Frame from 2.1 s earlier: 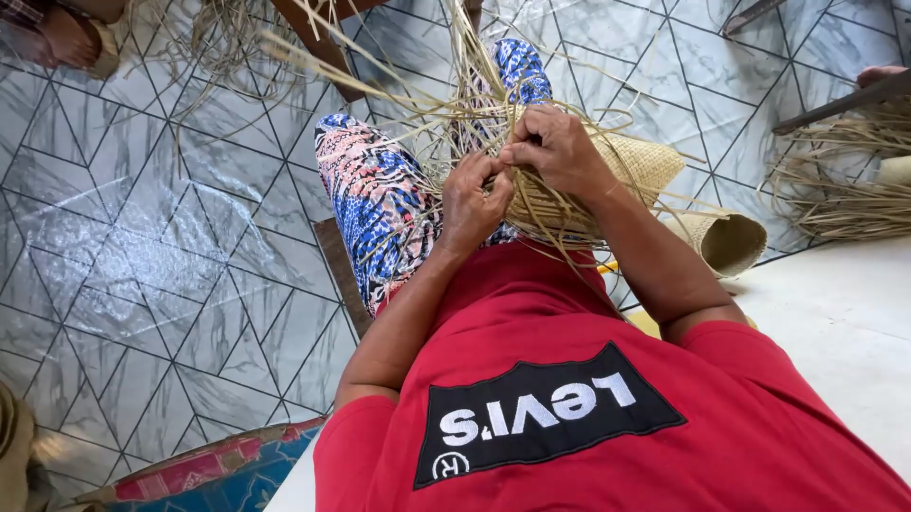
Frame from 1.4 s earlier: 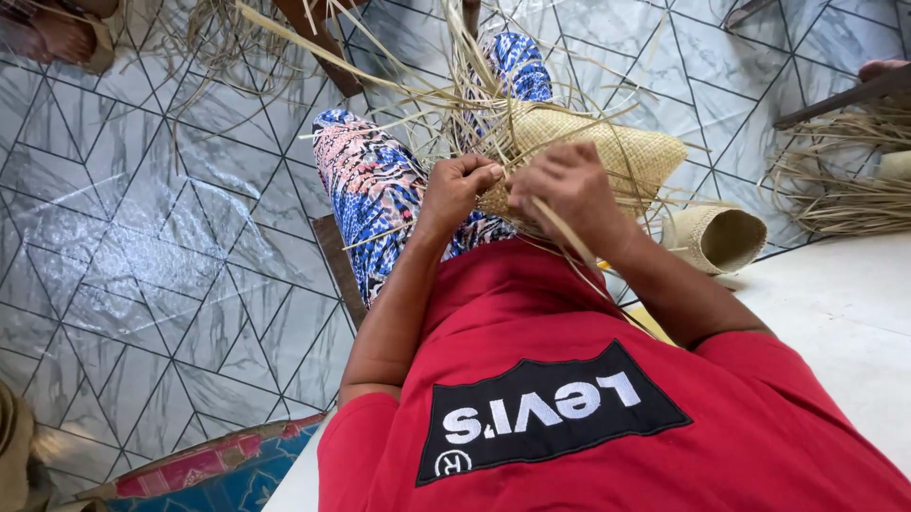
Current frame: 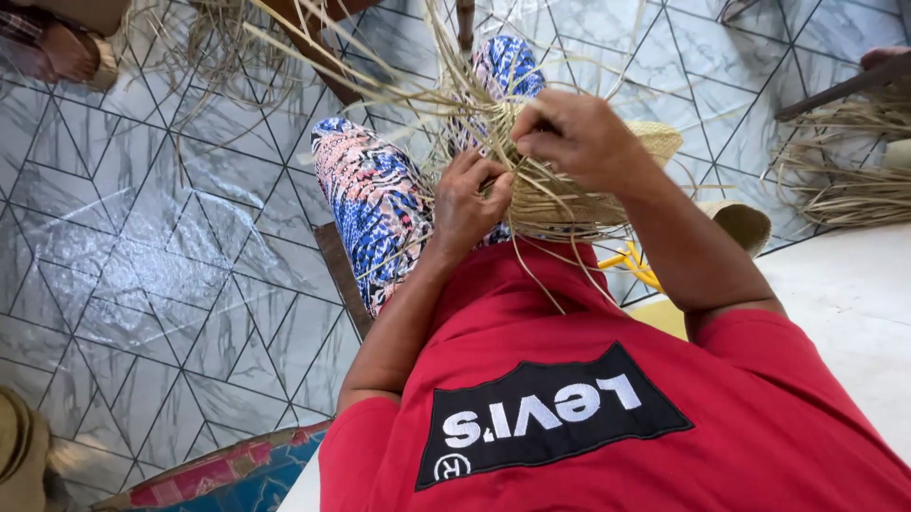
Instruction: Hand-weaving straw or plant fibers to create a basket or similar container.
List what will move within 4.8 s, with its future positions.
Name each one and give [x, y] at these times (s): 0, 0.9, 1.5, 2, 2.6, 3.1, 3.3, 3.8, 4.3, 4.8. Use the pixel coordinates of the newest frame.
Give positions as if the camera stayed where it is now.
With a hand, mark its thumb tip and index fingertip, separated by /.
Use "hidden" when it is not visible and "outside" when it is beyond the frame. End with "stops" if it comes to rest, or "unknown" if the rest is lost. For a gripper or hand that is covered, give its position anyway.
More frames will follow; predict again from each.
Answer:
partly woven straw basket: [581, 185] [580, 173] [571, 154] [574, 158] [581, 168] [580, 167] [578, 166] [575, 188] stops
left hand: [507, 175]/[501, 177] [511, 168]/[508, 176] [499, 169]/[495, 173] [504, 157]/[503, 167] [511, 165]/[503, 168] [506, 158]/[504, 167] [511, 158]/[511, 163] [520, 167]/[508, 178] stops
right hand: [518, 143]/[521, 144] [488, 129]/[500, 123] [535, 200]/[546, 189] [517, 162]/[531, 171] [515, 151]/[516, 143] [502, 150]/[523, 141] [501, 144]/[517, 139] [503, 139]/[512, 133] [508, 135]/[517, 127] [504, 128]/[511, 124]

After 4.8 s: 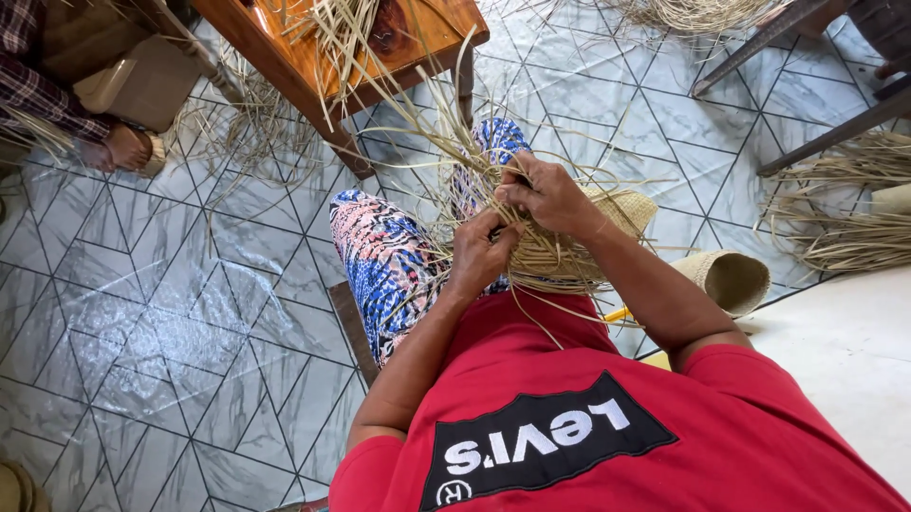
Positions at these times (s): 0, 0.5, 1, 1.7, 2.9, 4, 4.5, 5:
partly woven straw basket: [569, 238] [568, 234] [568, 235] [558, 205] [570, 194] [573, 205] [569, 210] [556, 201]
left hand: [516, 221]/[511, 231] [516, 222]/[503, 234] [520, 224]/[505, 239] [504, 213]/[505, 215] [525, 198]/[526, 194] [513, 219]/[506, 217] [515, 223]/[504, 242] [501, 201]/[500, 201]
right hand: [499, 189]/[505, 186] [497, 196]/[504, 190] [497, 196]/[503, 189] [514, 233]/[532, 224] [534, 218]/[540, 203] [511, 195]/[523, 202] [508, 196]/[503, 195] [520, 221]/[533, 227]

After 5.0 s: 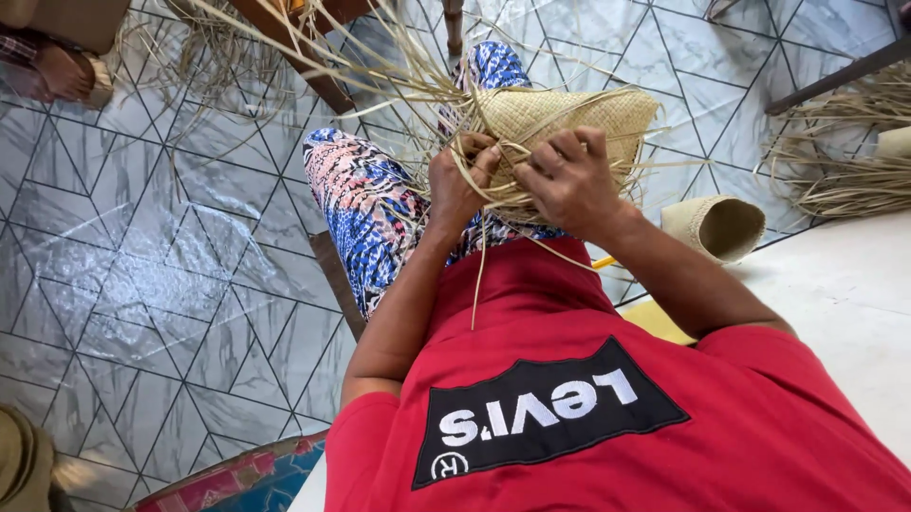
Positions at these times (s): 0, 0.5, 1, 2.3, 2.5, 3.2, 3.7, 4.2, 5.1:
left hand: [495, 144]/[494, 144] [502, 154]/[498, 149] [503, 165]/[503, 165] [504, 166]/[506, 171] [490, 167]/[495, 162] [532, 162]/[505, 170] [502, 144]/[500, 132] [507, 160]/[506, 159] [374, 122]/[372, 126]
right hand: [517, 170]/[531, 176] [526, 151]/[532, 145] [505, 159]/[526, 137] [524, 136]/[535, 127] [521, 147]/[527, 141] [513, 171]/[544, 176] [501, 256]/[500, 250] [515, 209]/[526, 144] [526, 186]/[540, 176]

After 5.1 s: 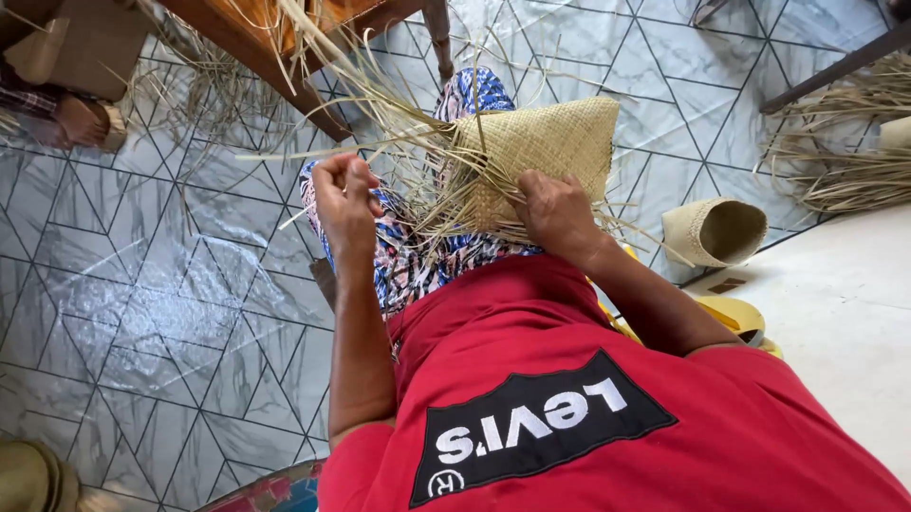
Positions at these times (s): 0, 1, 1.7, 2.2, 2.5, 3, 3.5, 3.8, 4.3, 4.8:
partly woven straw basket: [534, 159] [557, 170] [548, 178] [549, 179] [548, 177] [545, 179] [541, 175] stops
left hand: [355, 158]/[355, 160] [503, 175]/[499, 175] [502, 185]/[488, 189] [487, 166]/[487, 192] [496, 181]/[492, 182] [490, 185]/[492, 185] [492, 186]/[487, 187] [495, 181]/[493, 184] [487, 195]/[486, 189] [479, 194]/[482, 175]
right hand: [513, 205]/[526, 195] [512, 221]/[527, 206] [503, 201]/[499, 186] [505, 196]/[506, 181] [508, 188]/[509, 179] [501, 170]/[490, 160] [478, 168]/[495, 162] [476, 176]/[491, 169] [469, 176]/[493, 165] [500, 170]/[511, 161]

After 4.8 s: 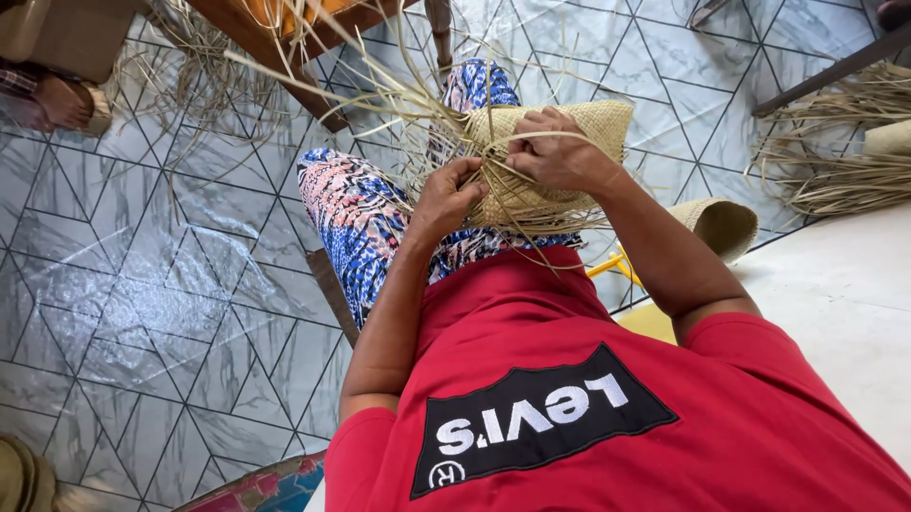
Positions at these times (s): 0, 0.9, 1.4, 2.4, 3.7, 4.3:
partly woven straw basket: [548, 161] [541, 136] [528, 125] [673, 20] [586, 83] [520, 154]
left hand: [485, 185]/[488, 166] [443, 141]/[432, 123] [400, 220]/[362, 200] [415, 223]/[403, 213] [415, 220]/[404, 211] [482, 181]/[473, 157]
right hand: [507, 161]/[518, 152] [529, 131]/[535, 142] [541, 85]/[542, 96] outside [592, 58]/[601, 65] [505, 166]/[514, 171]

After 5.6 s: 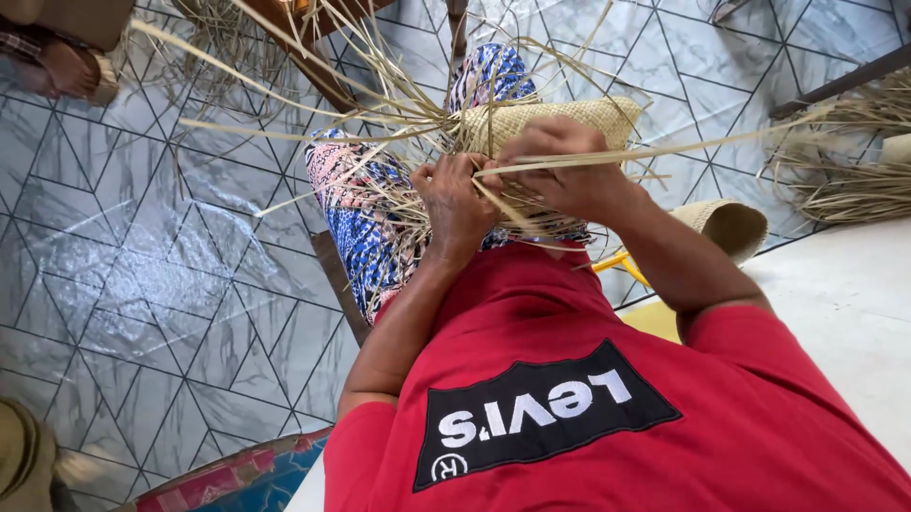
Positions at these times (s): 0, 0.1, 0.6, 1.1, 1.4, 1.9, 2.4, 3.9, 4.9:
partly woven straw basket: [548, 149] [553, 156] [550, 147] [558, 151] [562, 157] [556, 146] [562, 144] [556, 172] [563, 167]
left hand: [491, 167]/[486, 170] [494, 180]/[485, 171] [496, 166]/[488, 162] [497, 155]/[497, 160] [496, 152]/[505, 163] [503, 144]/[504, 165] [510, 143]/[505, 157] [418, 68]/[385, 52] [501, 150]/[494, 154]
right hand: [497, 168]/[501, 161] [484, 132]/[489, 144] [507, 135]/[528, 148] [517, 177]/[525, 173] [505, 159]/[520, 146] [497, 183]/[503, 190] [476, 240]/[464, 242] [523, 158]/[532, 108] [533, 148]/[522, 139]

